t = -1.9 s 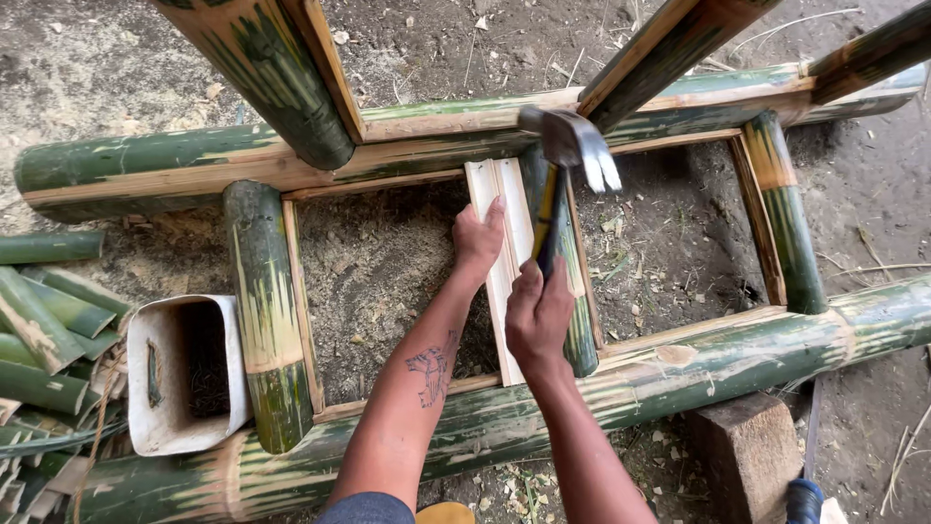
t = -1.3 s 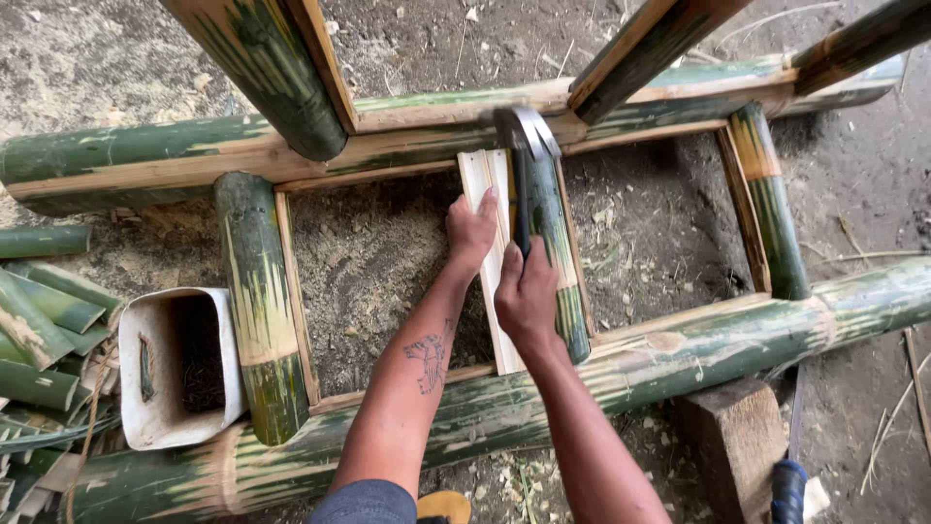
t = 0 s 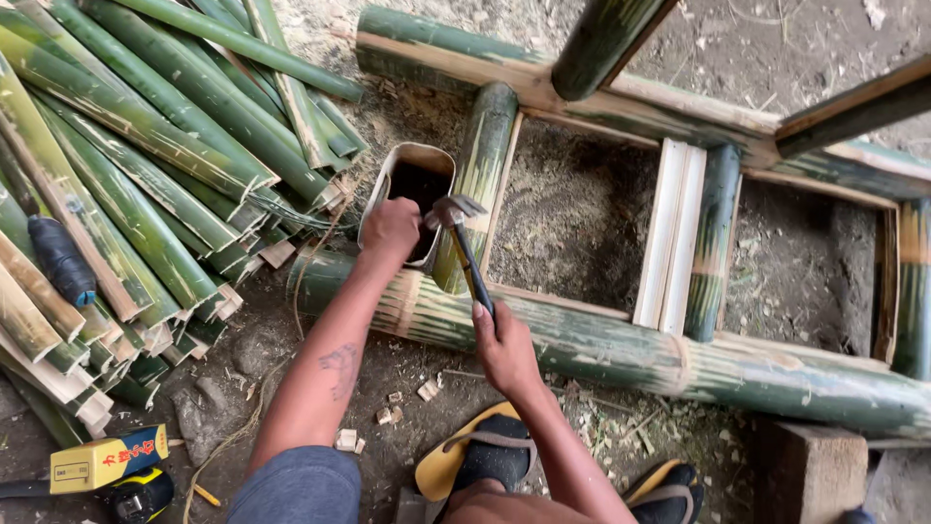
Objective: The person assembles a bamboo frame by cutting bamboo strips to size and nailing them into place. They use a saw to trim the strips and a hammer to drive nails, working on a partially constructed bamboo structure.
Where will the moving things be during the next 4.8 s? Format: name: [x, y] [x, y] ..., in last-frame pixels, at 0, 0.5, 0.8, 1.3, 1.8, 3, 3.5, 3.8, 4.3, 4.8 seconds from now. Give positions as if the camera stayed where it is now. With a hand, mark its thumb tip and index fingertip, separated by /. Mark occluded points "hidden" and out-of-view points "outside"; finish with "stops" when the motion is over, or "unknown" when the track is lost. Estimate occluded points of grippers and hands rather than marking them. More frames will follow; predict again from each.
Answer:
claw hammer with yellow and black handle: [465, 255] [454, 254] [460, 253] [621, 318] [691, 384] [690, 376] [674, 363] [702, 402] [693, 365] [679, 356]
left hand: [408, 219]/[411, 221] [401, 214]/[400, 214] [412, 212]/[406, 213] [583, 250]/[590, 246] [678, 315]/[674, 321] [666, 285]/[660, 282] [679, 283]/[665, 285] [668, 282]/[656, 281] [671, 282]/[659, 283] [671, 276]/[667, 280]
right hand: [474, 306]/[482, 319] [464, 304]/[469, 324] [470, 305]/[471, 327] [621, 364]/[611, 376] [691, 423]/[677, 432] [686, 410]/[673, 422] [668, 401]/[658, 411] [707, 413]/[706, 393] [691, 401]/[687, 403] [682, 391]/[682, 404]

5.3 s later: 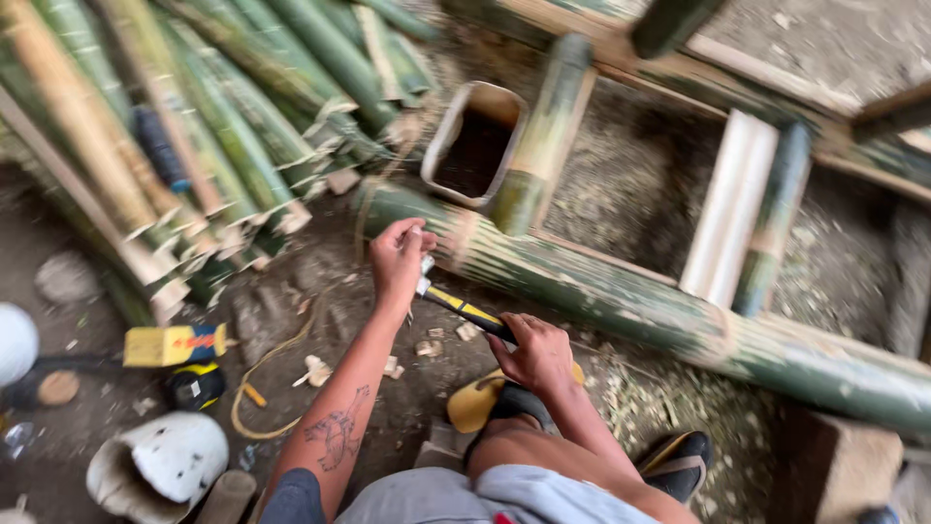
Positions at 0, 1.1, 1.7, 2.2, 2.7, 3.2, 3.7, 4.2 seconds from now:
claw hammer with yellow and black handle: [463, 309] [411, 347] stops
machete with dark wrapped handle: [143, 109] [143, 109] [143, 109] [143, 109] [128, 110] [324, 156] [707, 371] [731, 463]
left hand: [418, 228]/[426, 222] [243, 346]/[256, 335] [246, 341]/[258, 326] [246, 316]/[254, 298] [170, 185]/[134, 176] [384, 300]/[382, 281] [646, 379]/[654, 370] [686, 492]/[694, 489]
right hand: [493, 339]/[503, 319] [232, 344]/[228, 333] [250, 365]/[254, 357] [257, 332]/[262, 331] [266, 295]/[267, 297] [352, 248]/[381, 213] [635, 404]/[665, 404] [675, 496]/[711, 500]

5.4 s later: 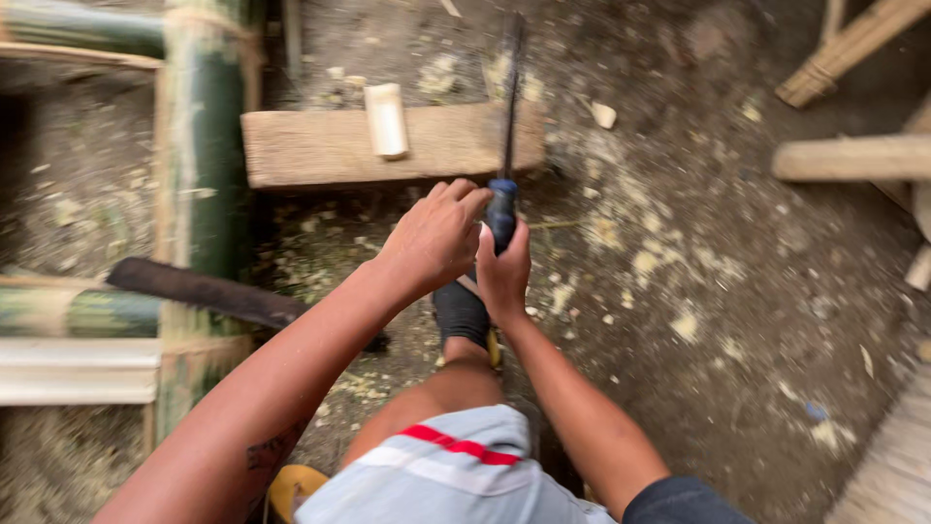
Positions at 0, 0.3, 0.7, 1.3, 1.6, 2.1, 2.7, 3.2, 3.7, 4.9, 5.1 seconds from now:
small saw with blue handle: [506, 160] [601, 268] hidden hidden hidden hidden hidden hidden hidden [595, 303] [595, 303]
short pale bamboo offcut: [386, 121] [386, 121] [395, 137] [335, 223] [310, 260] [271, 315] stops
left hand: [469, 235]/[483, 197] [452, 250]/[468, 219] [205, 327]/[209, 306] outside outside outside outside outside outside/[4, 398] [133, 433]/[113, 380] [137, 439]/[111, 382]
right hand: [486, 235]/[506, 224] [521, 287]/[563, 265] [392, 169]/[397, 136] outside outside outside outside [149, 497]/[131, 476] [122, 427]/[124, 394] [177, 424]/[150, 400] [184, 423]/[152, 401]

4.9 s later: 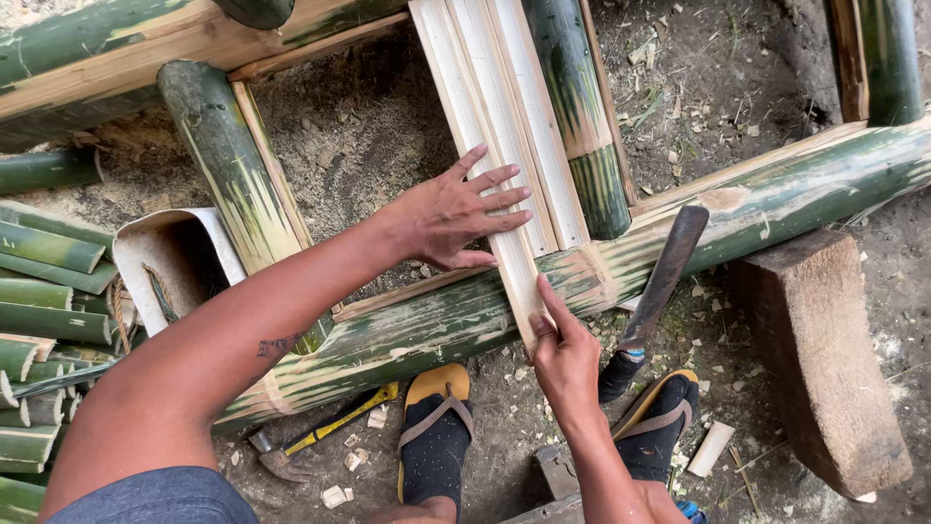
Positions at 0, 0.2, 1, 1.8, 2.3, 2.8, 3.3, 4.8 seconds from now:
machete with dark wrapped handle: [653, 298] [653, 298] [653, 298] [840, 322] [864, 304] [856, 316] [867, 331] [865, 343]
long split bamboo strip, pale inside: [480, 175] [478, 174] [457, 243] [675, 270] [819, 314] [824, 324] [791, 347] [803, 348]
left hand: [493, 266]/[525, 214] [491, 275]/[526, 216] [540, 322]/[505, 266] [657, 273]/[572, 277] [773, 319]/[711, 335] [781, 327]/[722, 341] [701, 384]/[689, 373] [680, 366]/[675, 362]
right hand: [537, 316]/[542, 275] [538, 319]/[542, 277] [661, 320]/[668, 292] [823, 419]/[847, 393] [776, 383]/[806, 371] [781, 388]/[805, 378] [786, 400]/[806, 393] [766, 396]/[782, 389]

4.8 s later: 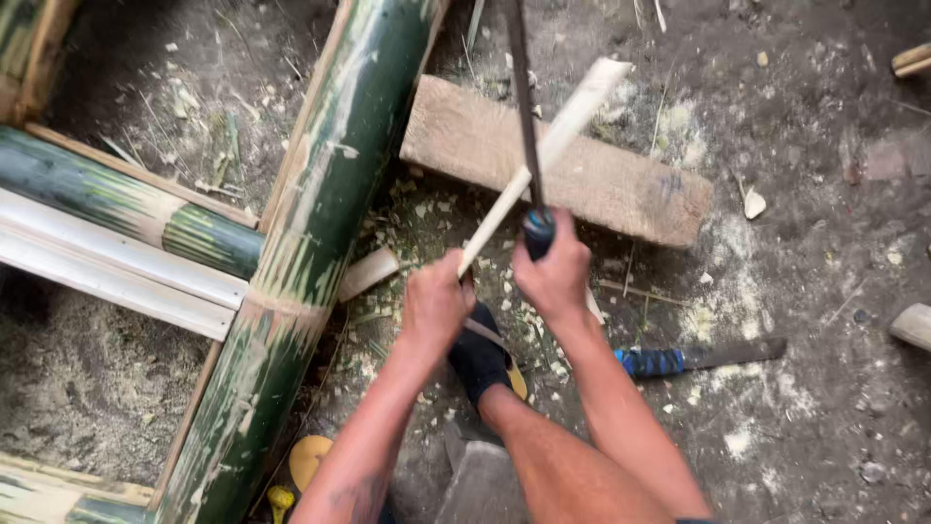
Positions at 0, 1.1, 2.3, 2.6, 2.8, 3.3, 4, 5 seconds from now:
claw hammer with yellow and black handle: [279, 504] [279, 504] [279, 504] [279, 504] [279, 504] outside outside [123, 362]
machete with dark wrapped handle: [528, 138] [262, 198] [172, 233] [193, 239] stops
long split bamboo strip, pale inside: [535, 167] [97, 356] [121, 319] stops
left hand: [461, 278]/[461, 276] [112, 355]/[123, 333] [110, 386]/[50, 368] outside outside outside [142, 517]/[156, 510] outside
right hand: [517, 246]/[530, 225] [324, 273]/[316, 223] [216, 332]/[179, 275] outside outside outside outside [147, 425]/[179, 409]

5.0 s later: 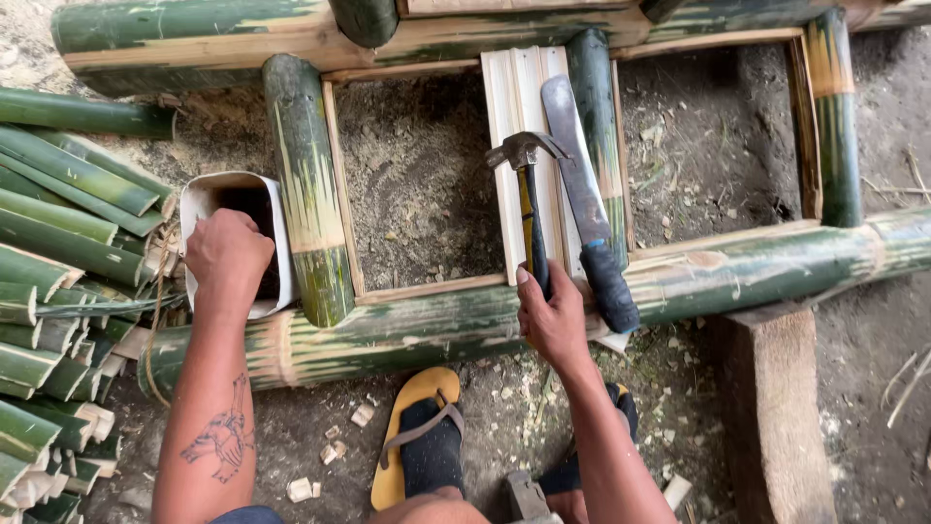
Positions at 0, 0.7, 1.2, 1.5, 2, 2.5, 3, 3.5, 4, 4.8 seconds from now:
claw hammer with yellow and black handle: [529, 215] [568, 116] [556, 108] [542, 95] [569, 108] [577, 89] [539, 100] [563, 104] [295, 289] [443, 324]
left hand: [255, 243]/[257, 239] [497, 63]/[499, 53] [509, 65]/[506, 66] [508, 66]/[505, 68] [539, 112]/[515, 131] [534, 114]/[519, 139] [535, 112]/[523, 137] [518, 107]/[509, 121] [266, 240]/[269, 241] [363, 268]/[375, 258]
right hand: [521, 274]/[526, 284] [560, 167]/[554, 187] [554, 147]/[556, 168] [543, 138]/[552, 155] [561, 158]/[564, 179] [552, 143]/[555, 150] [550, 147]/[559, 157] [550, 165]/[549, 185] [319, 342]/[343, 352] [445, 385]/[453, 396]

